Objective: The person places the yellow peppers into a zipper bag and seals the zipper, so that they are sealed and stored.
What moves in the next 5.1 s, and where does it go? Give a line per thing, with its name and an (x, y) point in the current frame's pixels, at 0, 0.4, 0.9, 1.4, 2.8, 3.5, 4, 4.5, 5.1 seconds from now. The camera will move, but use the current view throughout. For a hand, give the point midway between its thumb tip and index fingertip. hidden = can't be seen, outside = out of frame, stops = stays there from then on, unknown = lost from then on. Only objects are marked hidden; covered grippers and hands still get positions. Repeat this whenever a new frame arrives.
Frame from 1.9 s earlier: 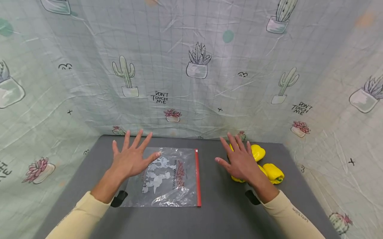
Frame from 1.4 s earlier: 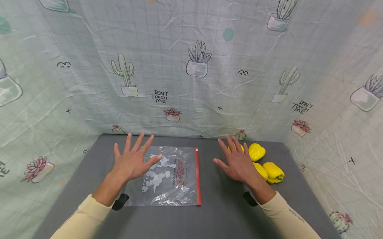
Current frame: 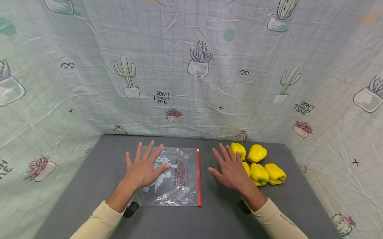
right hand: (210, 160) (209, 162) (207, 164) (205, 168) (203, 173) (202, 171) (201, 171) (201, 173) (200, 175)

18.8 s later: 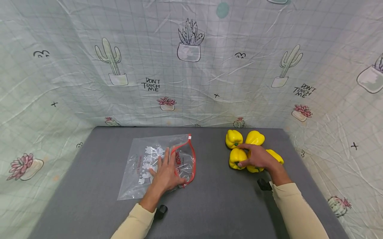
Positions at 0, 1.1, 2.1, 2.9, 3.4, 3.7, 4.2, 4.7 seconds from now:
yellow bell pepper: (238, 159) (235, 157) (228, 155) (219, 159) (215, 160) (212, 160) (208, 160) (205, 160)
right hand: (237, 156) (235, 155) (228, 153) (218, 157) (214, 158) (211, 159) (208, 159) (205, 158)

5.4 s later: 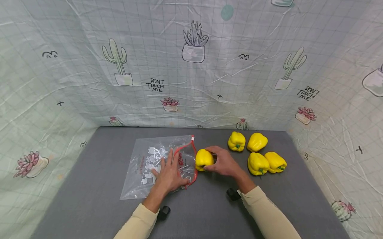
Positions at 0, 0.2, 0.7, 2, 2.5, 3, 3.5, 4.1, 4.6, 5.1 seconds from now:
yellow bell pepper: (204, 160) (203, 160) (199, 160) (189, 158) (187, 157) (186, 157) (185, 156) (182, 155) stops
right hand: (203, 159) (202, 159) (198, 159) (188, 158) (185, 158) (183, 157) (187, 154) (183, 152) stops

